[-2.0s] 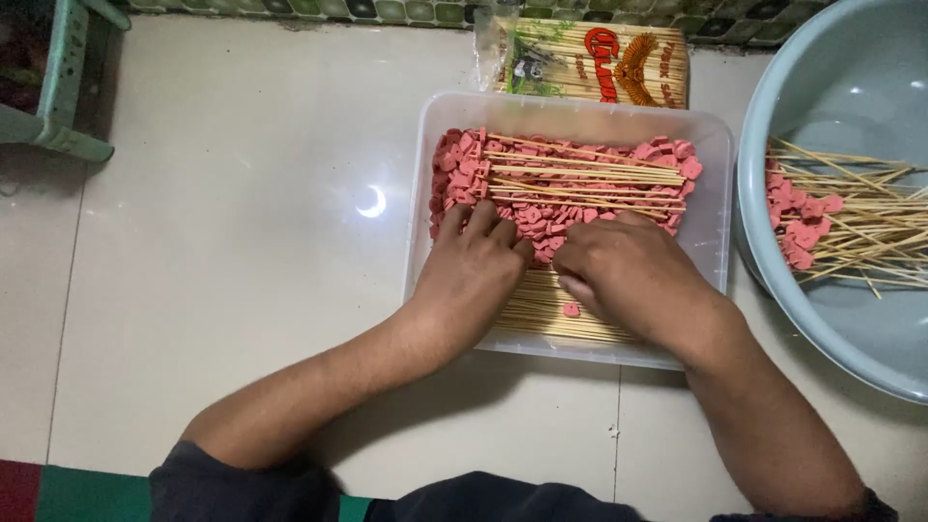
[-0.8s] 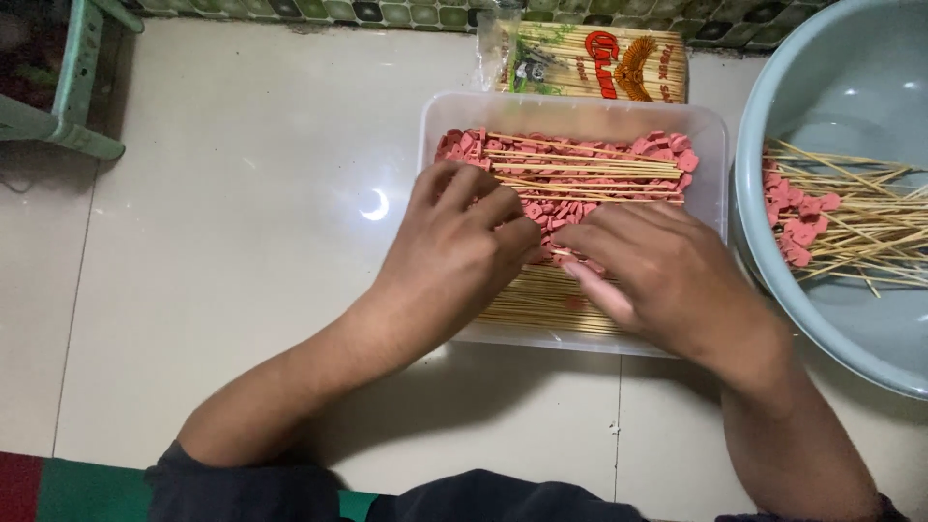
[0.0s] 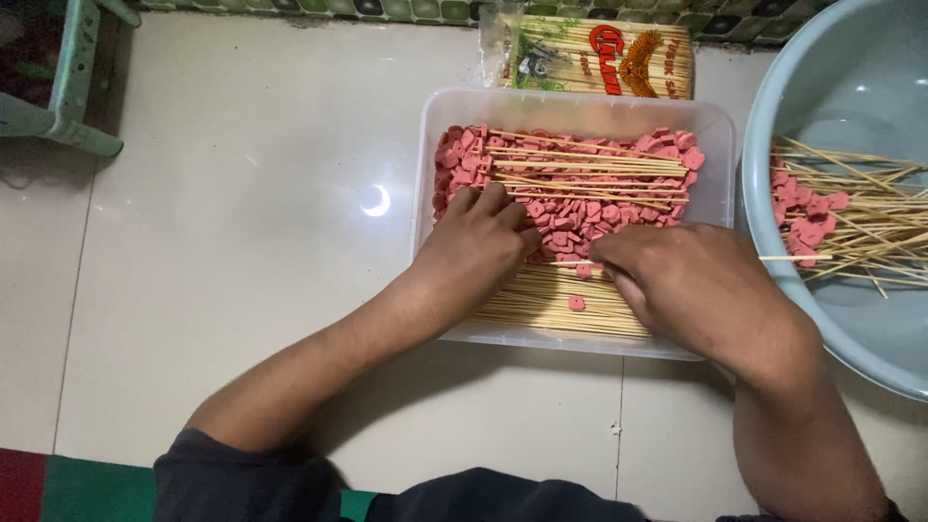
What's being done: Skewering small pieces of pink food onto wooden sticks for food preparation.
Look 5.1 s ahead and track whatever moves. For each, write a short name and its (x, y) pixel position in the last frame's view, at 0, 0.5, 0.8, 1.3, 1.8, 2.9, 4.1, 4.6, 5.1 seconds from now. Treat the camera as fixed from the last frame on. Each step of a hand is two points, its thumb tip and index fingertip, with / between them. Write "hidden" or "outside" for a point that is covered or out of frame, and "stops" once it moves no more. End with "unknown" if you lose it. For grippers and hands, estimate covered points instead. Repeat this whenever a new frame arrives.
single wooden skewer: (682, 261) (690, 259) (689, 259) (688, 262) (689, 260) (680, 260) (582, 162) hidden hidden
left hand: (516, 254)/(517, 238) (516, 239)/(529, 226) (518, 240)/(528, 230) (523, 240)/(528, 229) (517, 238)/(531, 209) (505, 245)/(529, 207) (468, 178)/(498, 148) (465, 182)/(493, 151) (510, 202)/(525, 184)
right hand: (621, 272)/(609, 262) (637, 261)/(609, 227) (641, 258)/(609, 228) (624, 259)/(603, 235) (632, 256)/(606, 230) (622, 256)/(599, 232) (614, 206)/(592, 186) (613, 207)/(595, 181) (607, 208)/(600, 189)

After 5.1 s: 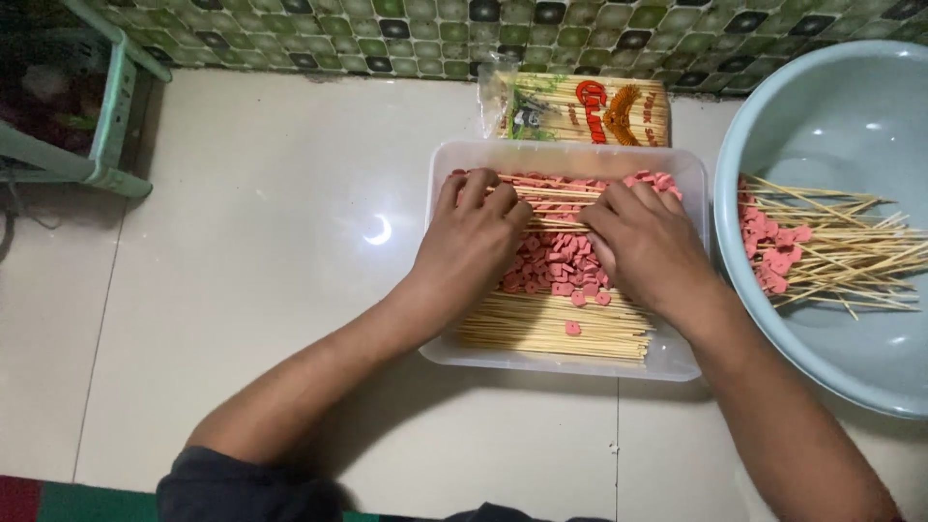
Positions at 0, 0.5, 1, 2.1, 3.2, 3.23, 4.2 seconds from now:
bundle of skewers with pink pieces: (566, 220) (570, 223) (632, 235) (898, 291) (864, 291) (860, 291) (819, 282)
left hand: (503, 232)/(516, 215) (516, 225)/(520, 216) (570, 251)/(573, 229) (800, 284)/(814, 260) (755, 288)/(803, 249) (752, 289)/(803, 246) (766, 286)/(816, 231)
right hand: (593, 238)/(587, 220) (595, 232)/(594, 223) (653, 237)/(648, 228) outside/(920, 265) (905, 293)/(891, 268) (902, 293)/(888, 270) (909, 281)/(919, 253)

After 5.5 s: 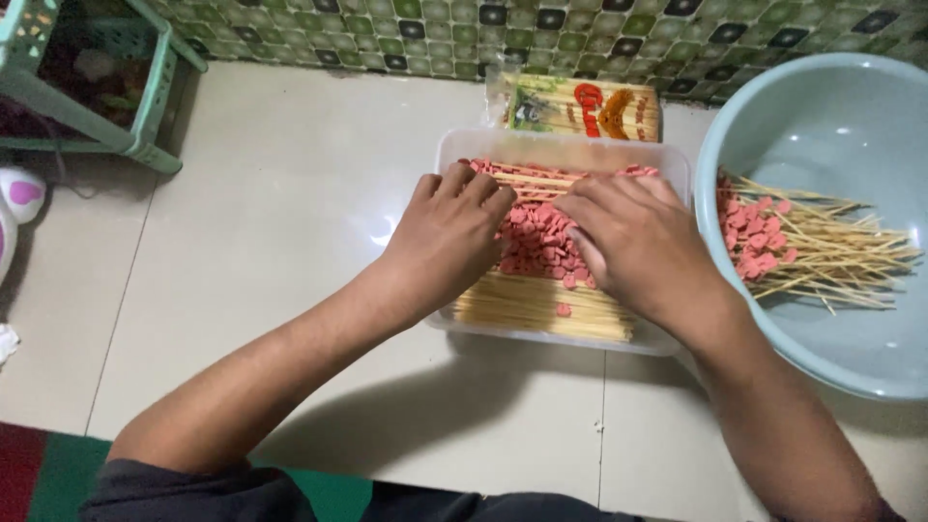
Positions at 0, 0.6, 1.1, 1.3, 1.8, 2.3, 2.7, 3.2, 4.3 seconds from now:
bundle of skewers with pink pieces: (551, 181) (541, 206) (543, 227) (546, 227) (568, 221) (690, 257) (825, 293) (903, 287) (818, 233)
left hand: (497, 235)/(496, 200) (484, 225)/(503, 187) (486, 217)/(499, 200) (490, 220)/(502, 204) (507, 217)/(515, 208) (647, 249)/(629, 238) (763, 296)/(750, 270) (816, 291)/(820, 265) (768, 269)/(795, 222)
right hand: (582, 232)/(560, 198) (559, 239)/(540, 198) (565, 242)/(554, 223) (564, 239)/(556, 224) (581, 234)/(576, 216) (727, 270)/(716, 240) (852, 300)/(842, 274) outside/(916, 264) (857, 262)/(844, 231)

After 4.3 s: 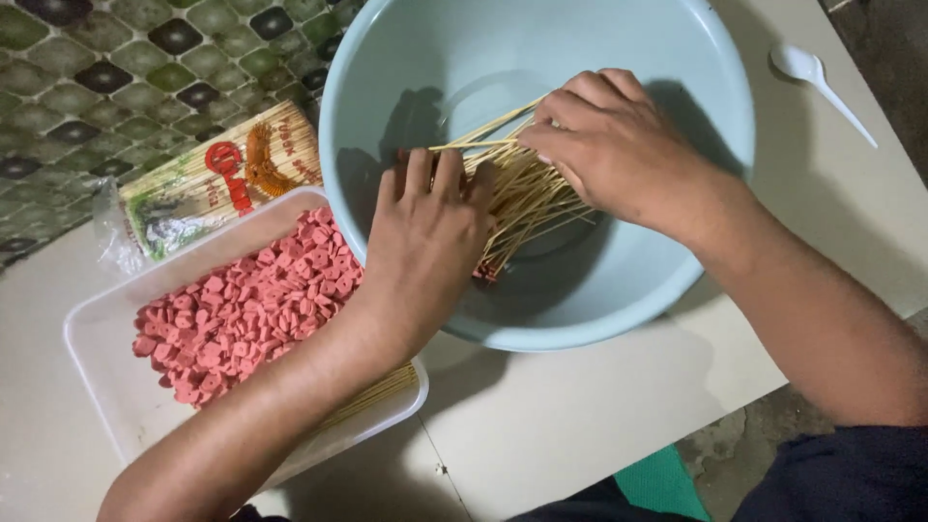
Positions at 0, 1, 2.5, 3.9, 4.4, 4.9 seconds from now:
small pink food slice: (272, 414) (272, 414) (371, 347) hidden hidden hidden
left hand: (486, 214)/(474, 164) (310, 343)/(281, 326) (333, 389)/(326, 342) (326, 365)/(325, 349) (324, 363)/(325, 349) (274, 360)/(267, 342)
right hand: (560, 156)/(529, 139) (351, 317)/(300, 308) (390, 358)/(369, 336) (330, 331)/(324, 323) (382, 350)/(373, 337) (335, 315)/(341, 308)

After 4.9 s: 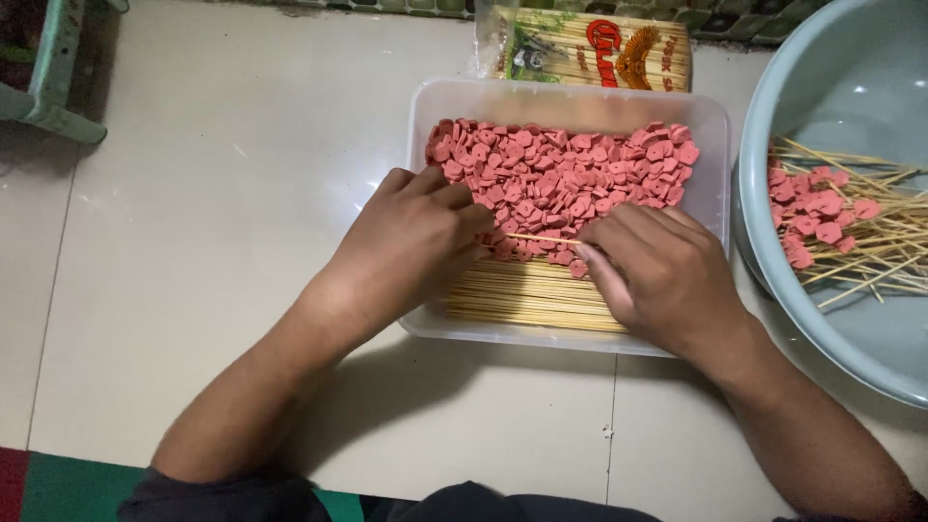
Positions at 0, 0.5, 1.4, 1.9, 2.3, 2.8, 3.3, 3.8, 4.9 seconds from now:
single wooden skewer: (580, 242) (592, 241) (643, 262) (661, 265) (666, 261) (662, 258) (664, 255) stops
small pink food slice: hidden hidden hidden hidden hidden (521, 208) (532, 213) (528, 202) (541, 212)
left hand: (474, 249)/(476, 228) (490, 244)/(500, 221) (495, 248)/(501, 219) (500, 232)/(510, 211) (511, 228)/(509, 210) (512, 220)/(515, 208) (523, 226)/(525, 211) (520, 211)/(518, 199) (525, 218)/(532, 202)
right hand: (583, 248)/(587, 243) (579, 253)/(571, 220) (604, 265)/(584, 235) (612, 270)/(591, 228) (631, 270)/(601, 218) (630, 259)/(601, 213) (636, 256)/(606, 210) (643, 257)/(613, 211) (633, 255)/(603, 216)

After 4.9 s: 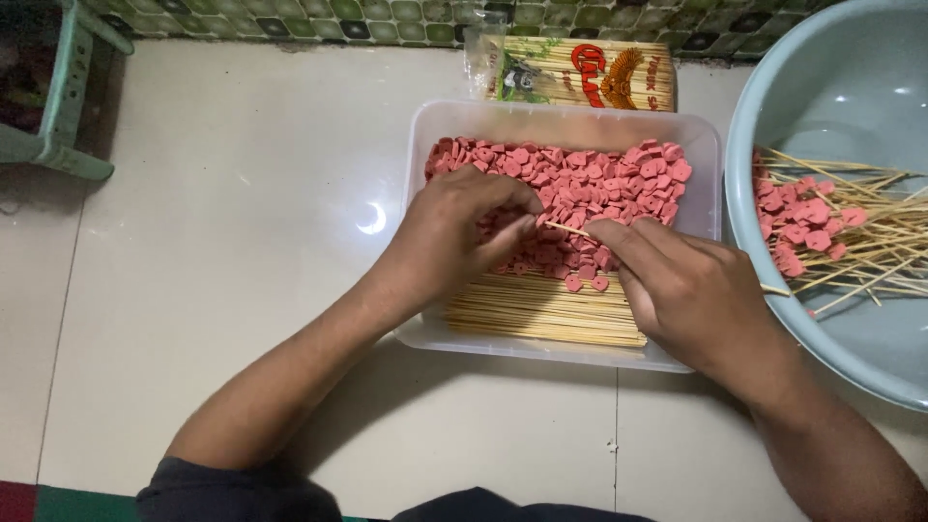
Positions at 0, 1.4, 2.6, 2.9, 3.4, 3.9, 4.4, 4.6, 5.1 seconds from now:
single wooden skewer: (666, 257) (579, 192) stops
single wooden skewer: hidden hidden hidden hidden (598, 270) (657, 262) (677, 272) (677, 273) (667, 276)
small pink food slice: (539, 220) hidden (479, 180) stops
left hand: (524, 227)/(530, 211) (462, 179)/(465, 161) (475, 286)/(493, 270) (469, 276)/(489, 270) (485, 256)/(470, 242) (484, 245)/(480, 231) (489, 259)/(498, 238) stops
right hand: (631, 262)/(601, 224) (612, 196)/(592, 177) (571, 311)/(578, 304) (569, 300)/(578, 301) (610, 269)/(598, 255) (621, 269)/(592, 235) (610, 279)/(588, 246) (610, 283)/(584, 245) (601, 284)/(578, 251)

